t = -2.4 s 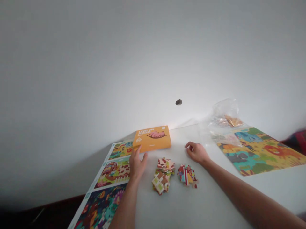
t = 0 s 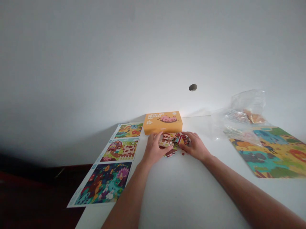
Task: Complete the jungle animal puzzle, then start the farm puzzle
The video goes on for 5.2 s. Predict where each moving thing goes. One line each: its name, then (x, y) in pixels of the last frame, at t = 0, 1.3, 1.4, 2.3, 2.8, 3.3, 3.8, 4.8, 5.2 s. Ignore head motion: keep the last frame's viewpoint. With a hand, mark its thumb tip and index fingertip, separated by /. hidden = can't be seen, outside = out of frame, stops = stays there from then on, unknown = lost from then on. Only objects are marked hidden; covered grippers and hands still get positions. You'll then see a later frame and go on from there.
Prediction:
left hand: (170, 146)/(164, 132) (162, 141)/(160, 129) (165, 143)/(164, 132) (170, 153)/(169, 135) (167, 148)/(168, 136) (160, 140)/(164, 136) (170, 151)/(170, 137) (168, 152)/(169, 137) (170, 152)/(172, 138)

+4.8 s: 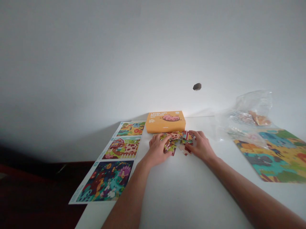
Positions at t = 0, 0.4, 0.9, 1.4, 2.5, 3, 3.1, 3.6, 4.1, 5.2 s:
orange puzzle box: (166, 122) (166, 122) (166, 122) (166, 122) (166, 122) (164, 121) (164, 121) (173, 122) stops
left hand: (171, 152)/(171, 136) (172, 152)/(174, 137) (170, 149)/(177, 142) (161, 146)/(166, 136) (159, 141)/(157, 133) (168, 144)/(165, 131) (167, 140)/(164, 131) (165, 143)/(163, 141) (162, 140)/(162, 141) (149, 132)/(147, 126)
right hand: (188, 144)/(189, 132) (188, 143)/(187, 132) (185, 143)/(184, 136) (185, 144)/(186, 133) (190, 141)/(189, 132) (191, 142)/(188, 132) (187, 143)/(186, 132) (188, 145)/(184, 132) (184, 146)/(181, 139) (184, 149)/(180, 143)

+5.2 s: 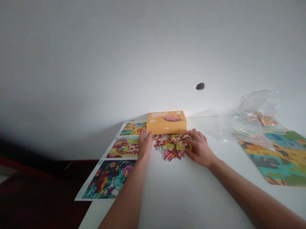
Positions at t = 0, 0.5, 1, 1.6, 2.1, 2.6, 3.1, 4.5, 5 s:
left hand: (152, 131)/(149, 126) (161, 137)/(161, 132) (159, 140)/(162, 134) (172, 146)/(172, 138) (175, 152)/(176, 143) (177, 153)/(179, 145) (175, 150)/(176, 143) (176, 151)/(175, 138) (179, 158)/(176, 140)
right hand: (186, 149)/(182, 143) (184, 149)/(182, 137) (185, 145)/(183, 136) (181, 153)/(178, 139) (183, 149)/(179, 140) (186, 144)/(184, 141) (183, 153)/(179, 144) (184, 148)/(183, 136) (182, 151)/(182, 136)

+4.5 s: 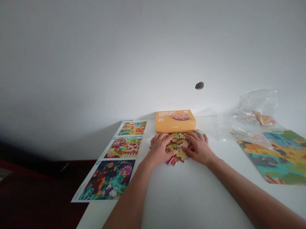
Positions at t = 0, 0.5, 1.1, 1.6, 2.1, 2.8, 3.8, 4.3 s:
pile of farm puzzle pieces: (178, 147) (177, 147) (176, 145) (179, 146) (178, 146) (179, 145) (176, 141) (177, 140)
left hand: (176, 151)/(175, 138) (179, 157)/(176, 140) (175, 154)/(176, 138) (177, 158)/(174, 138) (174, 152)/(176, 137) (178, 155)/(176, 136) (169, 147)/(173, 135) (170, 146)/(171, 134)
right hand: (184, 147)/(183, 135) (182, 150)/(182, 135) (181, 151)/(179, 140) (184, 145)/(189, 133) (183, 148)/(181, 137) (185, 147)/(182, 136) (184, 145)/(183, 136) (190, 144)/(186, 132)

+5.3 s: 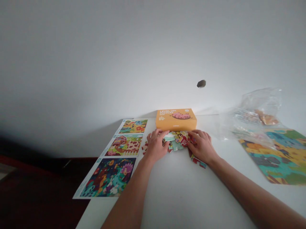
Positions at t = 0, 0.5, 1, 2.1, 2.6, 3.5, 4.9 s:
pile of farm puzzle pieces: (177, 141) (177, 141) (178, 140) (179, 140) (178, 142) (180, 140) (183, 141)
left hand: (167, 142)/(170, 132) (177, 153)/(175, 137) (175, 150)/(176, 139) (173, 145)/(175, 131) (175, 147)/(180, 132) (176, 144)/(176, 141) (177, 141)/(176, 141)
right hand: (189, 142)/(187, 132) (186, 143)/(182, 139) (188, 143)/(184, 135) (185, 148)/(182, 134) (183, 149)/(177, 141) (186, 146)/(183, 132) (190, 139)/(192, 139)

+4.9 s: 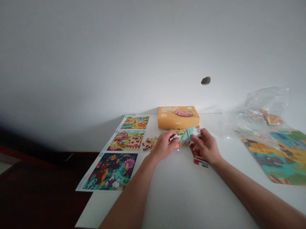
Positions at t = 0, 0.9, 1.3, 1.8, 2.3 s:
left hand: (179, 138)/(178, 138) (181, 139)/(181, 137) (179, 136)/(178, 131) (173, 141)/(170, 131) (172, 143)/(171, 131)
right hand: (193, 136)/(195, 137) (191, 138)/(193, 142) (192, 136)/(192, 138) (197, 132)/(198, 128) (196, 134)/(197, 129)

